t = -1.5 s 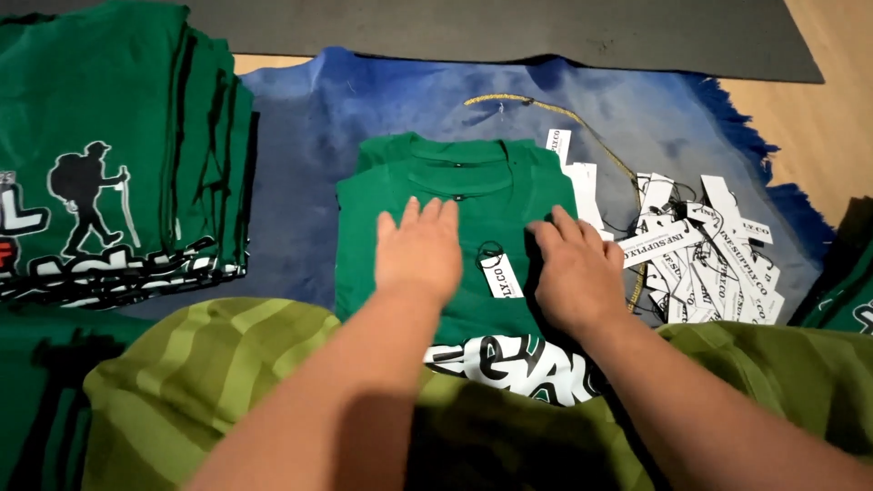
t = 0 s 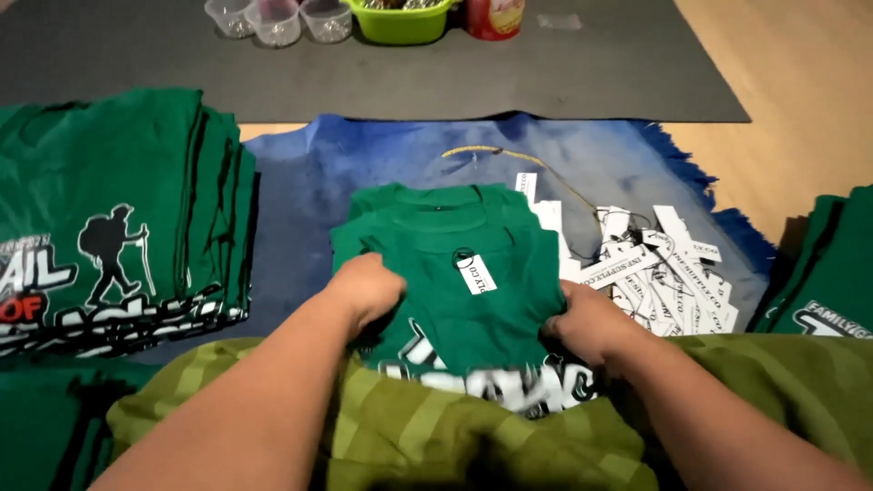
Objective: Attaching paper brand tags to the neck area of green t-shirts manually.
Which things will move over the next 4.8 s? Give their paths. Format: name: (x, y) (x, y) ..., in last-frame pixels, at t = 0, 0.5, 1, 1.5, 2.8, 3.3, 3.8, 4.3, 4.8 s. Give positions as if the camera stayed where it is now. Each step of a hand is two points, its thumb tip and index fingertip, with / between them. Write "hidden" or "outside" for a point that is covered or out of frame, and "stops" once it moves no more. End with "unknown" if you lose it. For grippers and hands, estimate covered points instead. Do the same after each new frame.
folded green printed t-shirt: (464, 327) (627, 277) outside outside outside outside stops
white paper brand tag with black string: (476, 274) (617, 199) outside outside outside outside hidden hidden hidden
folded green printed t-shirt: hidden (441, 303) (441, 303) (441, 303) (441, 303) (441, 303) (441, 303) (460, 333) (465, 338)
left hand: (403, 291)/(392, 279) (552, 233)/(548, 223) (806, 224)/(804, 207) (762, 299)/(750, 274) (599, 314)/(584, 275) (497, 426)/(530, 353) (521, 428)/(529, 396) (459, 368)/(456, 366) (459, 379)/(455, 382)
right hand: (538, 333)/(535, 311) (671, 270)/(672, 247) outside outside outside (601, 337)/(597, 306) (534, 418)/(536, 388) (548, 364)/(557, 365) (576, 391)/(545, 385)

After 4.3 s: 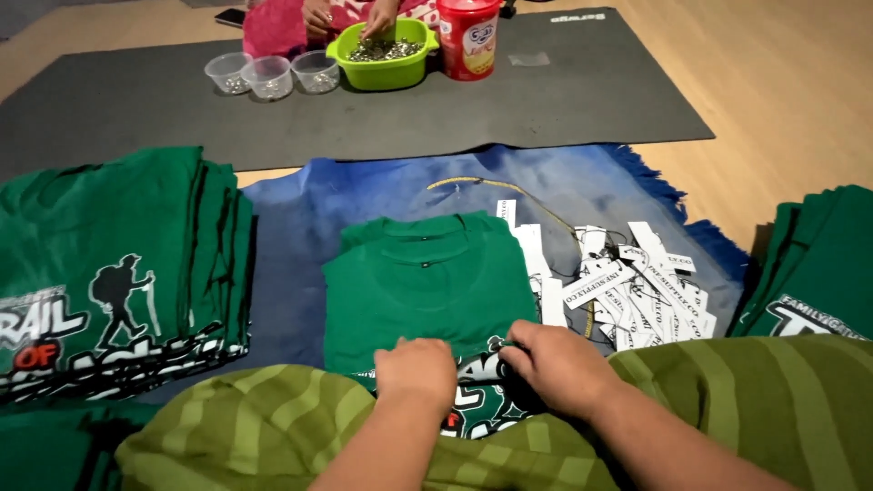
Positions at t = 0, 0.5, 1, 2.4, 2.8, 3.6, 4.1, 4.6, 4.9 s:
white paper brand tag with black string: hidden hidden hidden (492, 324) (472, 343) (514, 307) (528, 286) (547, 293) (571, 304)
left hand: (432, 368)/(431, 368) (428, 376)/(426, 380) (502, 357)/(484, 349) (479, 353)/(479, 374) (504, 381)/(507, 393) (471, 326)/(481, 339) (452, 332)/(461, 350) (450, 331)/(457, 352) (436, 324)/(442, 340)
right hand: (510, 355)/(520, 357) (537, 379)/(510, 377) (562, 330)/(568, 317) (518, 347)/(519, 358) (522, 363)/(517, 354) (546, 337)/(542, 310) (550, 317)/(537, 304) (525, 330)/(525, 329) (539, 319)/(544, 325)

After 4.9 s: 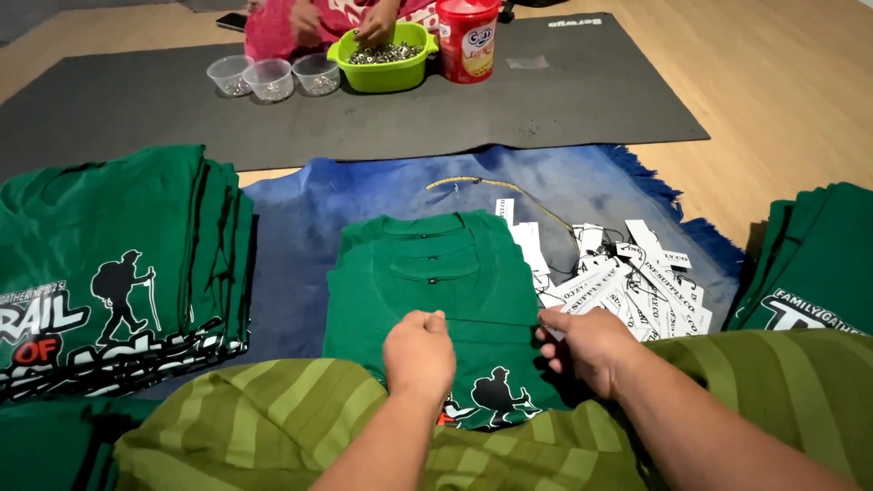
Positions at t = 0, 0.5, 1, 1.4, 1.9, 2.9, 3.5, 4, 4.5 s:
white paper brand tag with black string: (573, 303) (578, 314) (580, 317) stops
left hand: (438, 320)/(443, 337) (463, 338)/(461, 354) (461, 343)/(461, 355) (486, 349)/(491, 364) (492, 351)/(493, 371) (415, 287)/(415, 281) (426, 280)/(429, 277) stops
right hand: (541, 317)/(546, 323) (581, 296)/(583, 318) (600, 273)/(624, 310) (517, 351)/(493, 309) (500, 366)/(489, 360) (448, 281)/(449, 282) (449, 276)/(448, 274) stops

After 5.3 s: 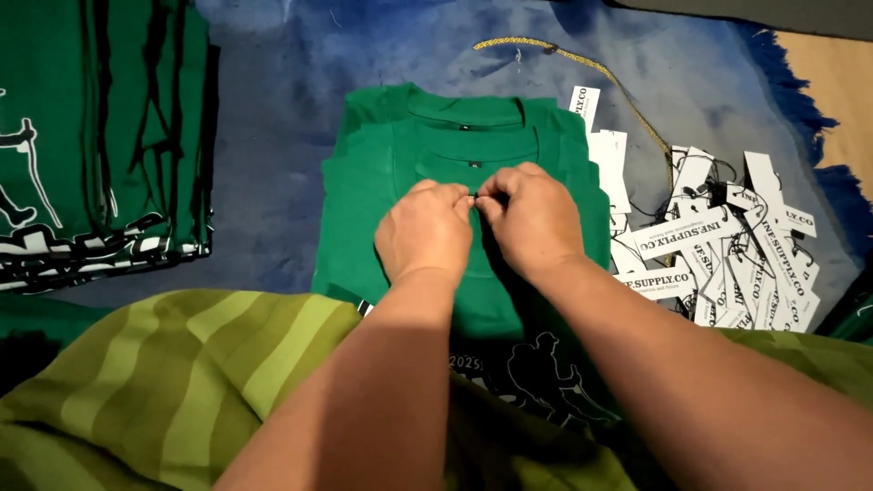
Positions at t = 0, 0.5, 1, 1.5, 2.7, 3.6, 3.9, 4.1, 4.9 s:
left hand: (463, 204)/(466, 196) (465, 201)/(466, 194) (464, 200)/(467, 196) (461, 199)/(461, 207) (467, 195)/(458, 201) (456, 189)/(457, 189) (464, 193)/(468, 195) (468, 195)/(462, 200) (456, 186)/(457, 194)

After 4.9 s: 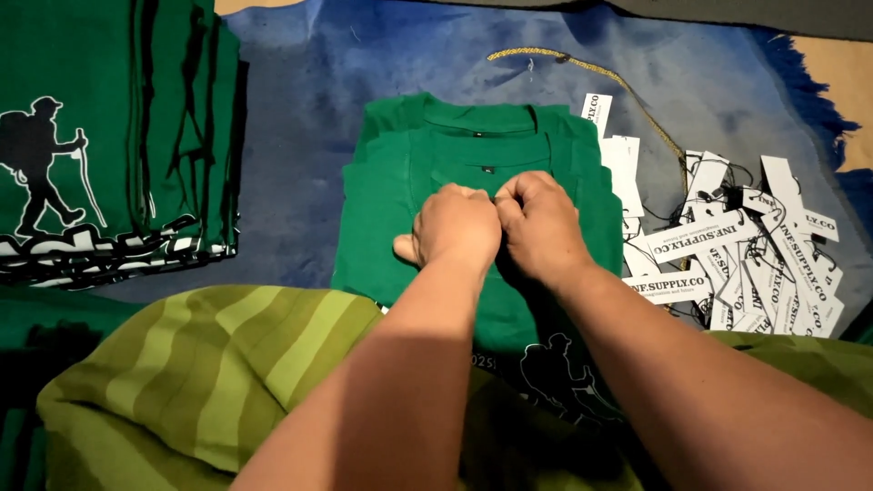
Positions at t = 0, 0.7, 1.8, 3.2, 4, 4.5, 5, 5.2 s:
white paper brand tag with black string: (666, 286) (666, 286) hidden (574, 245) (552, 269) (551, 264) (526, 263) (524, 262)
left hand: (476, 194)/(477, 202) (488, 198)/(482, 210) (454, 187)/(469, 187) (471, 299)/(470, 302) (466, 305)/(469, 311) (469, 306)/(472, 318) (502, 311)/(482, 318) (497, 311)/(476, 322)
right hand: (503, 200)/(501, 212) (499, 205)/(498, 213) (503, 217)/(505, 210) (581, 278)/(585, 232) (551, 295)/(561, 278) (551, 265)/(543, 286) (513, 263)/(510, 271) (519, 264)/(517, 274)

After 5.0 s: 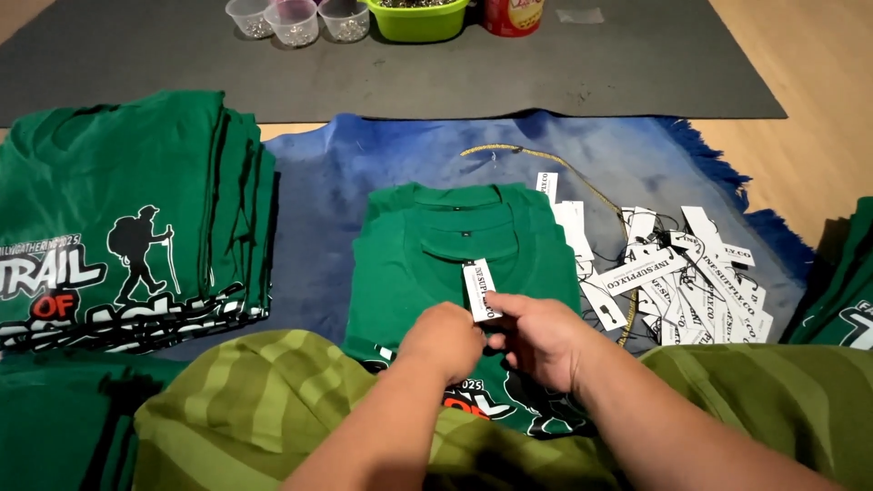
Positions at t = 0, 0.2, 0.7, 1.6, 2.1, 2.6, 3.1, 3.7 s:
white paper brand tag with black string: (480, 291) (482, 292) (477, 294) (477, 299) (463, 281) (466, 294) (480, 297) (485, 296)
left hand: (475, 336)/(463, 346) (473, 338)/(460, 352) (472, 309)/(466, 311) (459, 321)/(462, 331) (448, 287)/(454, 303) (441, 304)/(448, 313) (456, 325)/(466, 336) (456, 319)/(470, 311)
right hand: (479, 297)/(481, 305) (486, 299)/(488, 308) (474, 307)/(489, 327) (512, 259)/(517, 247) (511, 262)/(515, 250) (507, 253)/(510, 234) (495, 321)/(490, 317) (501, 339)/(489, 329)

